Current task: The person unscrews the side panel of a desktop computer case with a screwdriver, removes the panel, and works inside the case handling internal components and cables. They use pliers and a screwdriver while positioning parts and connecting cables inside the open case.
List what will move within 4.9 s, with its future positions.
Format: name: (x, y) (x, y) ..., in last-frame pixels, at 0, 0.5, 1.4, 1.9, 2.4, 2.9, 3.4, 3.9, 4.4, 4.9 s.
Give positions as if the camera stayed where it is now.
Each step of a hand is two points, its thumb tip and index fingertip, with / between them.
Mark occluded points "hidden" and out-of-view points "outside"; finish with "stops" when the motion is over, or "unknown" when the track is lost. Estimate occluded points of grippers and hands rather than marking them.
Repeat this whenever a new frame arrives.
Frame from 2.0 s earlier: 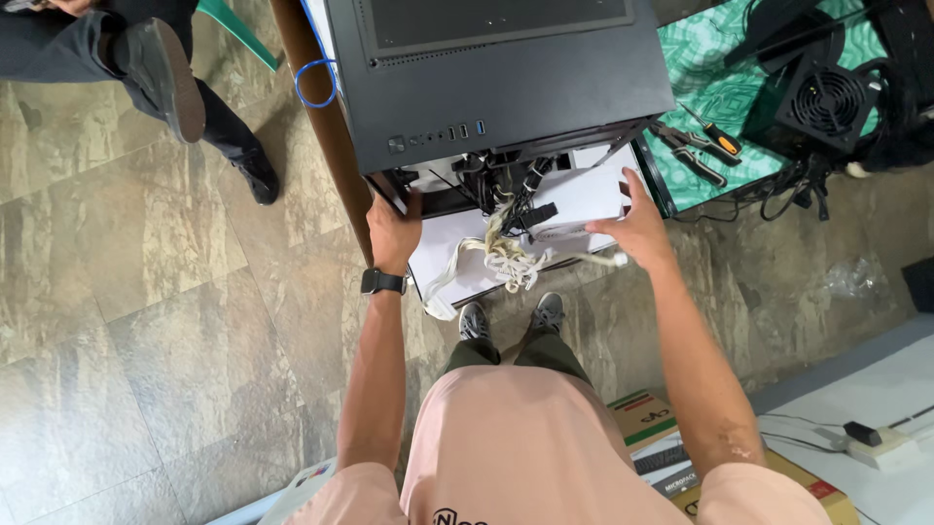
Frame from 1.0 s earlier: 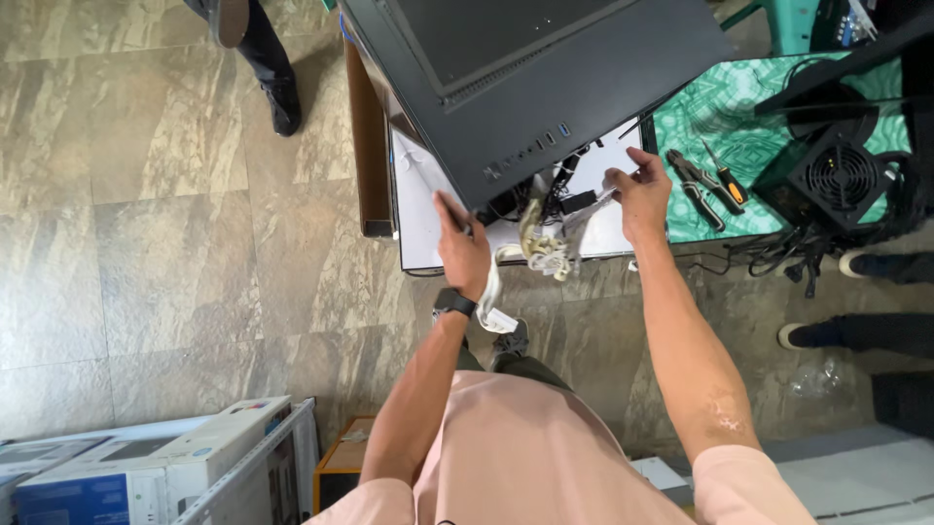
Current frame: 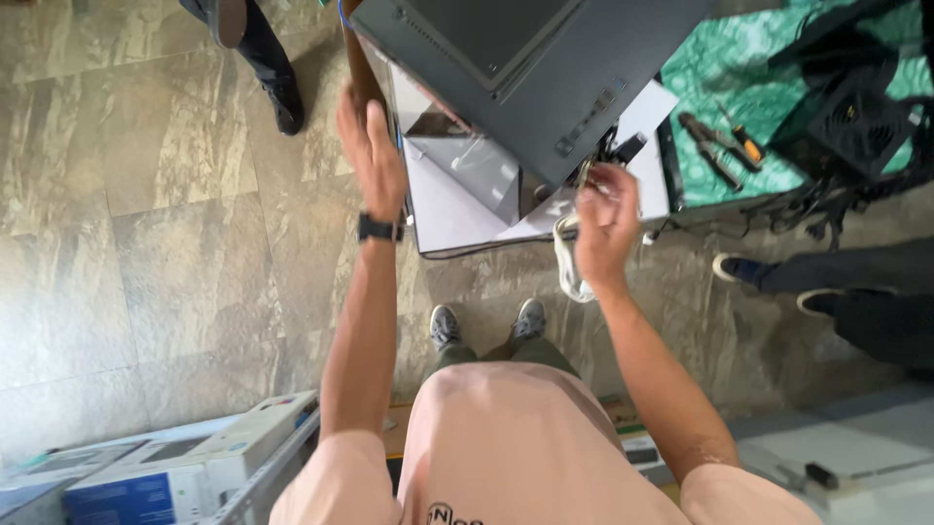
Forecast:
black desktop computer case: (518, 80) (510, 95) (534, 118) (528, 122) (531, 118) (529, 115) (523, 112) (525, 117) (523, 125) (538, 119)
left hand: (373, 110)/(354, 84) (373, 75)/(383, 65) (460, 227)/(465, 218) (515, 261)/(521, 246) (564, 260)/(570, 242) (542, 224)/(552, 197) (585, 194)/(587, 182) (558, 205)/(554, 194) (527, 215)/(522, 214) (410, 155)/(378, 121)
right hand: (585, 193)/(605, 165) (571, 188)/(588, 157) (709, 138)/(683, 103) (745, 87)/(710, 49) (773, 51)/(746, 35) (577, 239)/(593, 226) (544, 278)/(570, 246) (527, 227)/(559, 207) (540, 243)/(563, 211) (563, 241)/(586, 188)

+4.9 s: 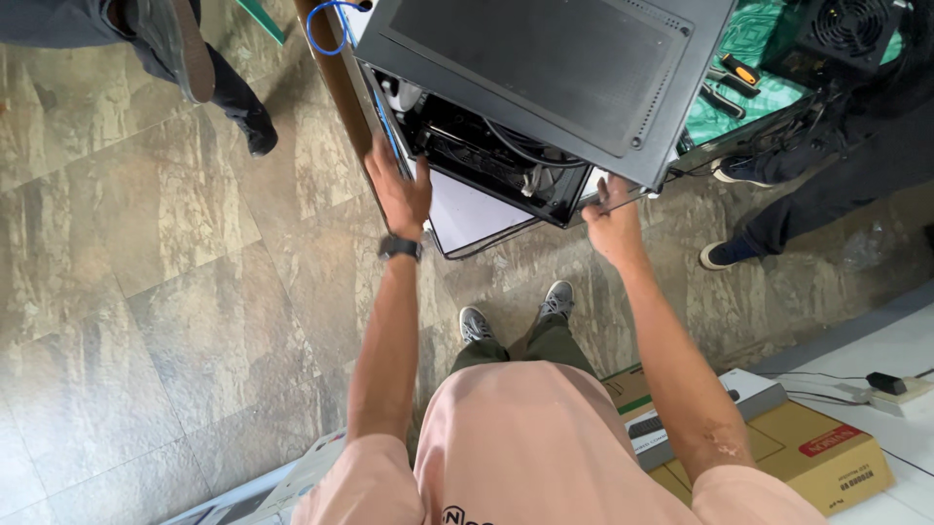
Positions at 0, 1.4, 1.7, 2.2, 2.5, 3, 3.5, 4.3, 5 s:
black desktop computer case: (537, 90) (542, 83) (544, 72) (539, 88) (540, 73) (538, 71) (540, 64) (542, 60) (543, 57)
white cable with connector: (531, 181) (531, 181) (531, 181) (531, 181) (531, 181) (552, 182) (496, 171) (525, 174) (509, 181)
left hand: (421, 156)/(384, 129) (423, 91)/(394, 34) (427, 58)/outside (421, 43)/(417, 5) (421, 50)/outside (421, 52)/outside (425, 49)/outside (424, 46)/outside (425, 45)/outside
right hand: (590, 204)/(602, 145) (671, 119)/(677, 84) (685, 79)/(680, 59) (681, 65)/(713, 0) (682, 84)/(736, 50) (562, 165)/(570, 156) (529, 149)/(530, 142) (559, 160)/(567, 146) (537, 179)/(544, 164)

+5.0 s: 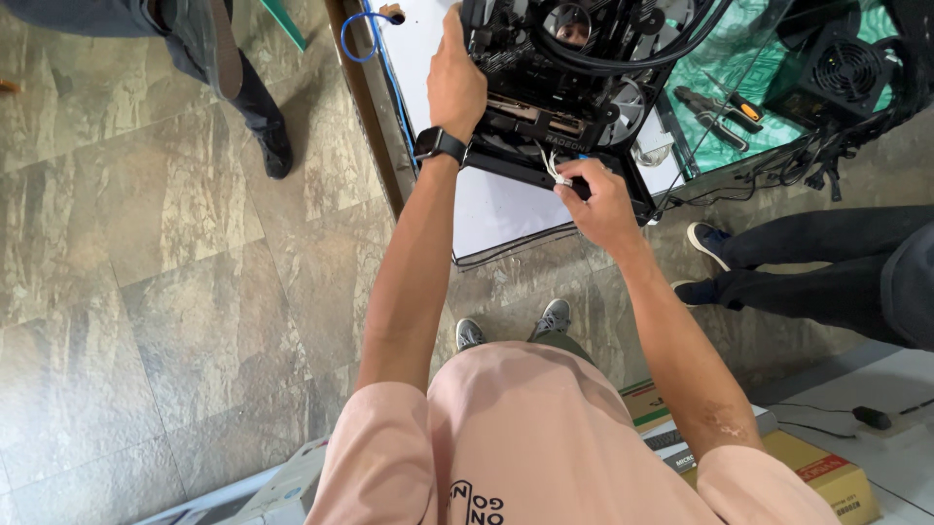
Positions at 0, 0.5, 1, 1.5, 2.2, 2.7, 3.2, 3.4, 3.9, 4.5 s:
black desktop computer case: (569, 76) (569, 80) (568, 80) (567, 77) (567, 80) (565, 79) (570, 84) (568, 91) (591, 91) (589, 100)
white cable with connector: (558, 172) (604, 166) (595, 164) (584, 158) (582, 160) (577, 166) (592, 188) stops
left hand: (464, 55)/outside (462, 54)/outside (461, 59)/outside (461, 58)/outside (461, 56)/outside (460, 57)/outside (454, 74)/(448, 21) (446, 105)/(436, 57) (455, 174)/(441, 136) (461, 199)/(450, 169)
right hand: (560, 187)/(567, 173) (616, 170)/(608, 157) (588, 163)/(594, 157) (575, 153)/(581, 155) (577, 153)/(584, 158) (573, 164)/(578, 158) (681, 132)/(749, 102) (674, 150)/(718, 106) (672, 182)/(712, 137) (651, 173)/(654, 162)

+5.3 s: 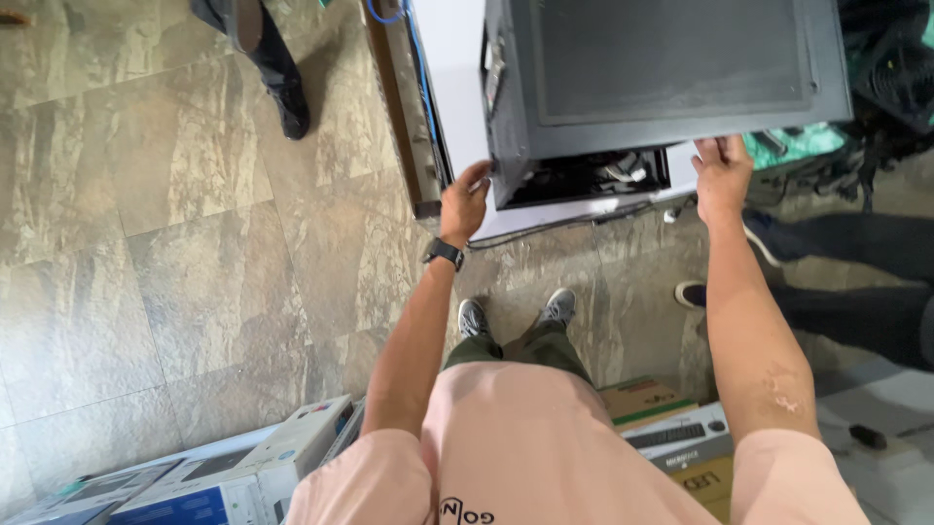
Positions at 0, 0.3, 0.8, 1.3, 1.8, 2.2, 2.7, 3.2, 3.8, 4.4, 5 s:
orange and black screwdriver: (790, 106) (790, 106) (790, 106) (790, 106) (798, 95) (790, 94) (747, 202) (590, 237) (495, 243) (486, 256) (492, 233)
left hand: (491, 170)/(490, 151) (490, 167)/(491, 151) (495, 159)/(493, 148) (521, 186)/(517, 192) (652, 212)/(645, 207) (633, 221)/(628, 216) (693, 195)/(701, 219) (543, 254)/(543, 265) (452, 210)/(455, 209) (469, 208)/(474, 212) (488, 192)/(488, 181)
right hand: (703, 123)/(703, 112) (690, 135)/(704, 125) (694, 190)/(692, 184) (758, 167)/(760, 162) (798, 102)/(825, 70) (804, 89)/(815, 73) (764, 208)/(759, 195) (591, 244)/(585, 227) (487, 254)/(485, 237) (480, 249)/(478, 244) (485, 219)/(476, 219)

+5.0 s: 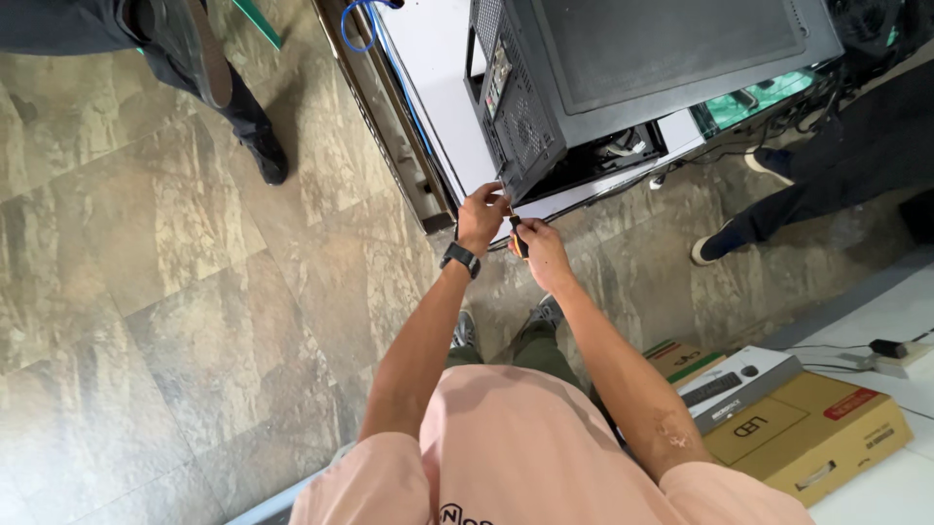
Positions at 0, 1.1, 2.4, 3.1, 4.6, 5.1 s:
right hand: (514, 217)/(504, 219) (523, 211)/(507, 216) (502, 209)/(520, 210) (496, 233)/(517, 218) (521, 233)/(520, 227) (511, 241)/(508, 233)

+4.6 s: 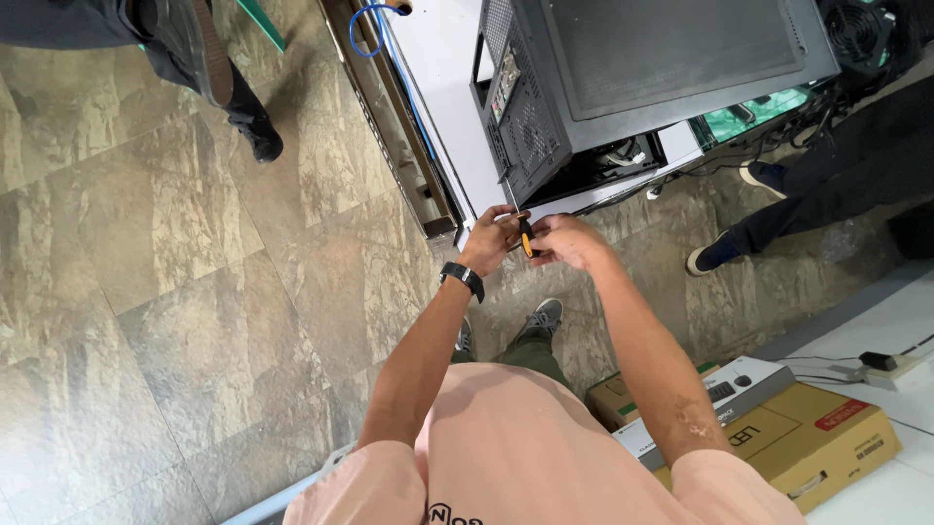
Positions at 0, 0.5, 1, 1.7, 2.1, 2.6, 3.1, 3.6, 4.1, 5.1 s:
orange and black screwdriver: (524, 229) (524, 224) (525, 223) (529, 226) (576, 253) (742, 232) (864, 203) (871, 75) (869, 43) (861, 97)
left hand: (521, 211)/(519, 200) (522, 206)/(518, 200) (512, 195)/(511, 186) (503, 170)/(512, 176) (534, 221)/(537, 223) (699, 184)/(693, 188) (799, 160)/(791, 154) (786, 75)/(786, 69) (777, 77)/(778, 62) (653, 230)/(650, 219)
right hand: (524, 238)/(522, 232) (514, 246)/(510, 238) (513, 238)/(516, 233) (515, 250)/(531, 228) (573, 261)/(566, 244) (696, 231)/(700, 217) (796, 223)/(802, 197) (808, 108)/(817, 92) (810, 79)/(822, 66) (697, 214)/(691, 217)

